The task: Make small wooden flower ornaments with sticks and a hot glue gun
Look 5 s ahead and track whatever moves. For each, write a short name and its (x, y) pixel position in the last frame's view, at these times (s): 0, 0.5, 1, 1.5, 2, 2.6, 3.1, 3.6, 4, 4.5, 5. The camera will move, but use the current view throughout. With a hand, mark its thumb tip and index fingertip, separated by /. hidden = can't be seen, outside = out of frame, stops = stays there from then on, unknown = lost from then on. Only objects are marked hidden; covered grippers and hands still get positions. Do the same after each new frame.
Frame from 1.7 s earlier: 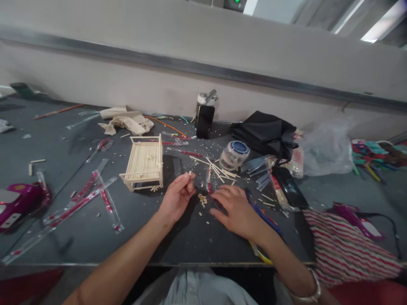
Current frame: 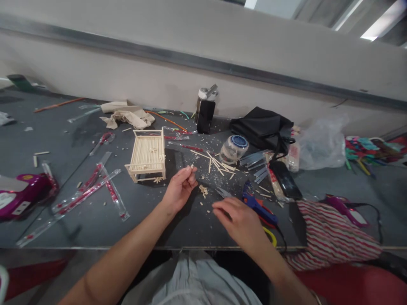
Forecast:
small wooden flower ornament: (192, 167) (195, 169) (195, 168) (197, 169) (203, 175) (202, 174) (204, 177) (202, 191) (203, 199) (213, 209) (212, 207)
tiny wooden stick piece: hidden hidden hidden (208, 188) (207, 181) (206, 179) (213, 188) (217, 202) (213, 203) hidden hidden
left hand: (192, 168)/(194, 170) (194, 169)/(199, 172) (193, 169)/(198, 172) (196, 170)/(200, 172) (201, 174)/(205, 178) (201, 173)/(205, 178) (204, 179)/(205, 181) (201, 192)/(201, 194) (203, 200)/(203, 204) (210, 210)/(212, 211) (211, 211)/(211, 206)
right hand: (217, 208)/(213, 210) (207, 201)/(205, 205) (202, 204)/(200, 205) (209, 188)/(208, 192) (210, 182)/(211, 186) (209, 180)/(210, 185) (217, 191)/(214, 194) (220, 202)/(219, 208) (216, 203)/(216, 208) (220, 214)/(216, 206) (219, 211)/(217, 212)

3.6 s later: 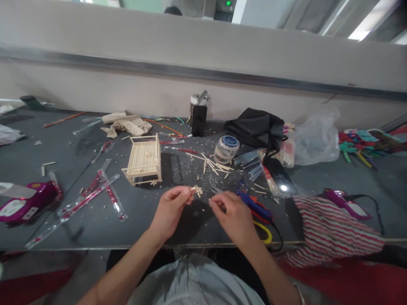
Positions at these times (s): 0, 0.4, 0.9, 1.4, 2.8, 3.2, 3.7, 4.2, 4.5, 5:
small wooden flower ornament: (193, 189) (194, 196) (202, 205) (202, 203) (209, 201) (207, 203) (207, 205) (208, 211) stops
left hand: (192, 189)/(193, 192) (193, 197)/(194, 201) (200, 206)/(202, 206) (201, 207)/(201, 203) (201, 207)/(200, 178) (203, 209)/(204, 181) (205, 206)/(197, 179) (207, 211)/(202, 186) (207, 213)/(202, 188) (204, 213)/(202, 191)
right hand: (213, 200)/(212, 206) (209, 200)/(209, 206) (209, 209)/(205, 202) (209, 206)/(205, 207) (213, 202)/(208, 200) (213, 204)/(208, 198) (214, 209)/(209, 202) (212, 210)/(208, 214) (210, 211)/(208, 216) (209, 211)/(206, 208)

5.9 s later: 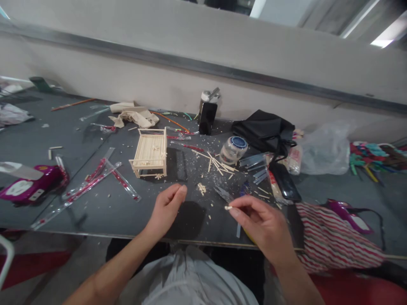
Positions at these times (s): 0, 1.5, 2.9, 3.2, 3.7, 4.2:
blue hot glue gun: (245, 191) (245, 191) (250, 204) (251, 206) (253, 204) (254, 231)
small wooden flower ornament: (228, 208) (219, 210) (190, 201) (190, 203) (189, 203) (194, 203)
left hand: (184, 188)/(179, 204) (196, 209)/(196, 186) (191, 204)/(193, 208) (192, 206)/(192, 214) (190, 205)/(192, 212) (196, 206)/(198, 210)
right hand: (232, 209)/(231, 209) (223, 211)/(222, 213) (257, 211)/(246, 196) (255, 213)/(252, 196) (253, 207)/(256, 198) (255, 239)/(237, 249)

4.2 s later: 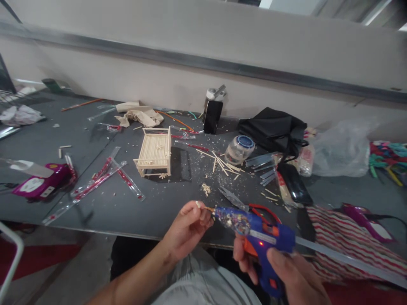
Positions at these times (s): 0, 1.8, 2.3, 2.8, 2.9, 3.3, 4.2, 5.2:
blue hot glue gun: (261, 236) hidden (257, 214) (251, 211) stops
small wooden flower ornament: (198, 204) (193, 197) (186, 185) (189, 186) (191, 186) (193, 188) stops
left hand: (199, 208)/(202, 212) (194, 199)/(197, 204) (188, 187)/(190, 191) (191, 189)/(192, 194) (192, 188)/(194, 191) (193, 190)/(196, 193) stops

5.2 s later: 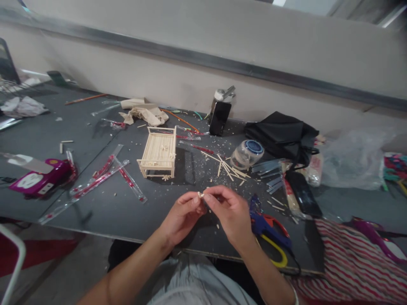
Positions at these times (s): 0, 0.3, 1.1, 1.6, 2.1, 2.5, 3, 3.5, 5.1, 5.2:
blue hot glue gun: (262, 225) (262, 225) (262, 225) (262, 225) (262, 225) (261, 221) (266, 223) (269, 239) (245, 232) (245, 232)
small wooden flower ornament: (200, 195) (200, 195) (201, 196) (207, 201) (210, 207) (198, 201) (200, 201) (194, 197) stops
left hand: (199, 199)/(201, 201) (200, 200)/(201, 200) (201, 202)/(201, 199) (206, 208)/(209, 196) (213, 213)/(212, 209) (201, 207)/(202, 205) (202, 207)/(202, 205) (195, 201)/(196, 202) (195, 200)/(199, 200) (195, 200)/(199, 200)
right hand: (205, 195)/(204, 195) (206, 196)/(204, 198) (208, 201)/(205, 194) (212, 203)/(208, 204) (216, 209)/(212, 211) (266, 217)/(259, 205) (270, 228)/(268, 212) (266, 246)/(241, 242) (242, 246)/(228, 238) (240, 250)/(227, 236)

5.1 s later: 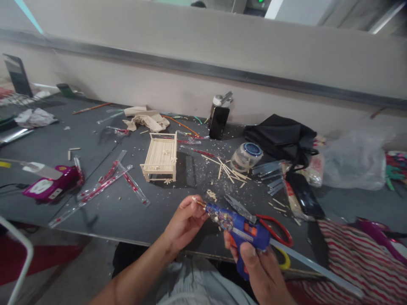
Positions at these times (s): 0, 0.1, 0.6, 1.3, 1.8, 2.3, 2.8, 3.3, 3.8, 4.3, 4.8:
blue hot glue gun: (245, 232) (245, 232) (244, 232) (277, 232) (267, 232) stops
tiny wooden stick piece: hidden hidden hidden hidden hidden hidden hidden (215, 201) (204, 201) (199, 200) (199, 199)
right hand: (242, 246)/(229, 239) (240, 250)/(228, 238) (240, 247)/(227, 237) (273, 234)/(275, 224) (248, 206)/(243, 206) (217, 199)/(218, 202) (218, 199)/(218, 202) (219, 203)/(218, 206) (207, 201)/(204, 201) (202, 199)/(204, 202) (202, 199)/(204, 201)

